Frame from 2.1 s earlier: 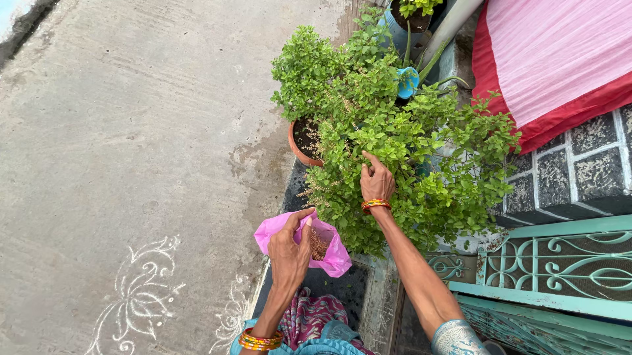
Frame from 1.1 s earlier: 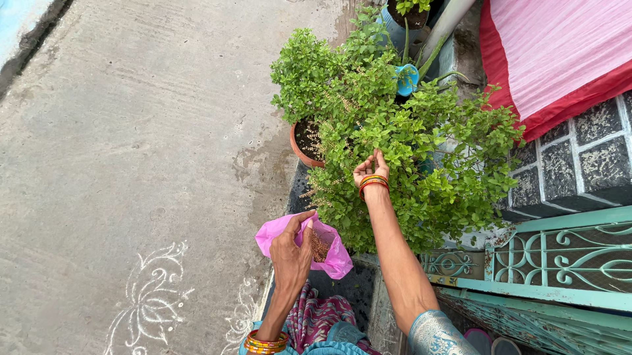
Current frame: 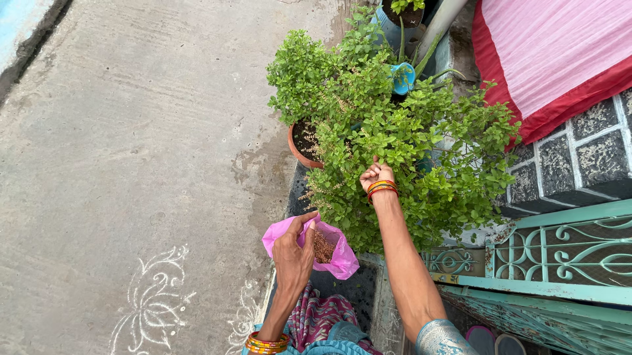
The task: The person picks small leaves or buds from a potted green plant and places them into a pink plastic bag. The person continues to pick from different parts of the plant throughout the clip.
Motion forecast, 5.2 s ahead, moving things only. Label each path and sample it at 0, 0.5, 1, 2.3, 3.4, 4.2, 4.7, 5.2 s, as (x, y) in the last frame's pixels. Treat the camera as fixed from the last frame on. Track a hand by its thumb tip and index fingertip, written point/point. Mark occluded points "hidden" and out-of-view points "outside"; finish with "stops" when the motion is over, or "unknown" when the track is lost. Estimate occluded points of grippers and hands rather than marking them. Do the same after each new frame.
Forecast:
left hand: (313, 225)/(312, 214) (314, 221)/(313, 211) (306, 220)/(306, 209) (299, 225)/(300, 215) (301, 225)/(301, 215) (304, 226)/(305, 216) (310, 230)/(311, 220) (315, 234)/(315, 224)
right hand: (381, 162)/(375, 157) (373, 160)/(369, 160) (350, 179)/(350, 182) (349, 169)/(340, 176) (348, 175)/(348, 180) (368, 184)/(360, 187) (373, 192)/(370, 191) (381, 185)/(377, 183)

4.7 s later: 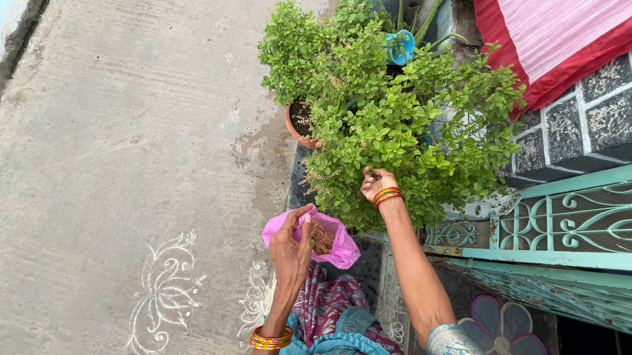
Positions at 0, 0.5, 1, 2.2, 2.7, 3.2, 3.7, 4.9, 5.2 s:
pink plastic bag: (314, 237) (319, 243) (319, 238) (296, 237) (295, 239) (310, 238) (303, 233) (300, 236) (297, 236)
left hand: (308, 216)/(309, 206) (313, 220)/(313, 209) (310, 218)/(310, 208) (286, 218)/(286, 208) (282, 223)/(281, 211) (294, 223)/(293, 212) (293, 216)/(293, 205) stops
right hand: (374, 170)/(371, 169) (382, 163)/(377, 160) (348, 187)/(341, 192) (329, 171)/(327, 170) (349, 163)/(340, 161) (353, 173)/(347, 170) (336, 193)/(326, 196) (344, 143)/(345, 139) (363, 157)/(358, 158)

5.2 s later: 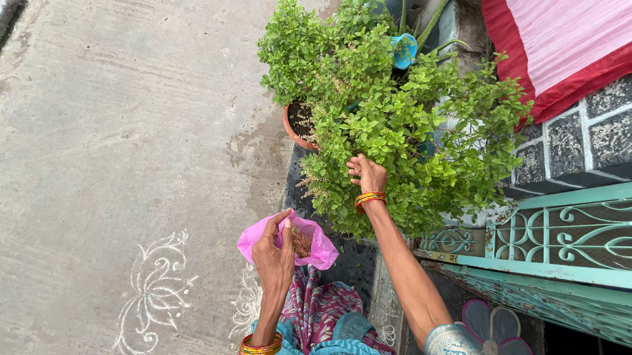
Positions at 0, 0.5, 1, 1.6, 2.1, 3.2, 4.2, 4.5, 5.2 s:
pink plastic bag: (293, 242) (305, 241) (309, 241) (289, 235) (297, 243) (299, 248) (306, 249) (309, 248) (314, 251)
left hand: (288, 221)/(287, 209) (292, 224)/(291, 213) (297, 223)/(296, 213) (296, 223)/(295, 212) (289, 225)/(288, 215) (289, 227)/(288, 216) (298, 230)/(298, 218) (299, 230)/(298, 217) (306, 231)/(305, 219)
right hand: (360, 159)/(355, 160) (361, 183)/(364, 181) (373, 180)/(371, 179) (309, 243)/(299, 228) (360, 135)/(360, 129) (384, 145)/(390, 142) (393, 163)/(399, 161) (389, 162)/(395, 155) (400, 159)/(399, 151)

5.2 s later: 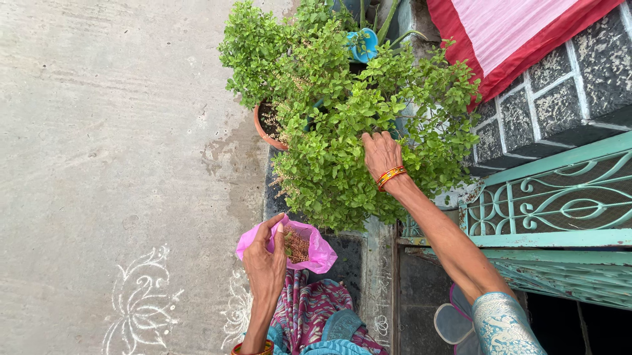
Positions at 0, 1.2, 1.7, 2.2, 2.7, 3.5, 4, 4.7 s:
pink plastic bag: (291, 245) (280, 258) (290, 288) (340, 328) (310, 344) (212, 351) (215, 331) (231, 297)
left hand: (281, 226)/(280, 215) (277, 244)/(275, 233) (290, 275)/(289, 263) (321, 316)/(319, 302) (299, 333)/(296, 316) (194, 338)/(194, 320) (191, 321)/(190, 304) (208, 290)/(206, 275)
right hand: (371, 148)/(368, 140) (302, 270)/(287, 258) (310, 306)/(298, 292) (332, 339)/(324, 327) (326, 350)/(317, 346) (318, 221)/(316, 216) (326, 182)/(322, 179) (295, 184)/(290, 193)

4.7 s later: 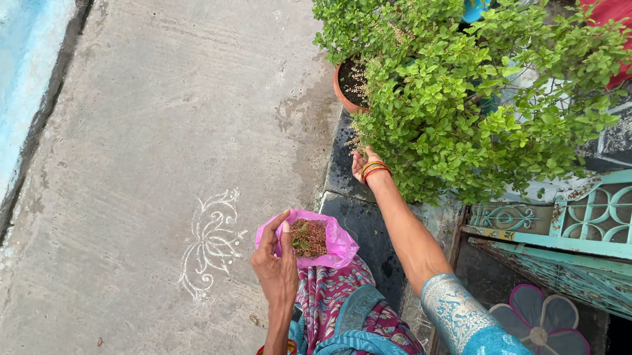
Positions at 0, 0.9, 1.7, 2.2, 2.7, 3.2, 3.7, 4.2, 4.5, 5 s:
pink plastic bag: (307, 238) (317, 226) (328, 221) (325, 221) (329, 222) (333, 222) (327, 223) (319, 227) (320, 228) (315, 228)
left hand: (286, 226)/(285, 212) (296, 213)/(295, 197) (304, 197)/(306, 185) (307, 199)/(309, 187) (309, 201)/(311, 189) (312, 202)/(314, 190) (308, 203)/(311, 192) (302, 207)/(303, 194) stops
right hand: (370, 145)/(364, 153) (382, 142)/(378, 147) (391, 157)/(381, 160) (387, 159)/(383, 168) (387, 158)/(387, 164) (390, 166)/(389, 158) (385, 166)/(384, 162) (372, 174)/(369, 173) (367, 160)/(359, 162) (369, 163)/(366, 162)

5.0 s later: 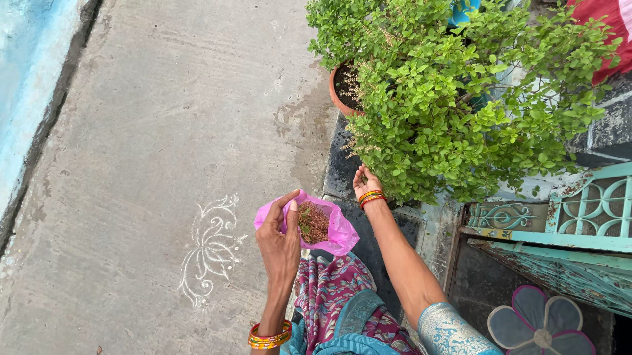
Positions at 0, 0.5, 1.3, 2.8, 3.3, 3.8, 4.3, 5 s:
pink plastic bag: (310, 223) (321, 223) (315, 209) (317, 200) (316, 201) (319, 203) stops
left hand: (294, 204)/(296, 192) (302, 203)/(305, 192) (303, 195)/(304, 183) (300, 182)/(301, 173) (300, 183)/(300, 175) (301, 185)/(302, 175) stops
right hand: (366, 163)/(364, 162) (382, 174)/(377, 174) (311, 221)/(303, 199) (371, 140)/(365, 150) (367, 151)/(366, 152) (371, 145)/(369, 151) (372, 153)/(365, 148) (381, 162)/(381, 161)

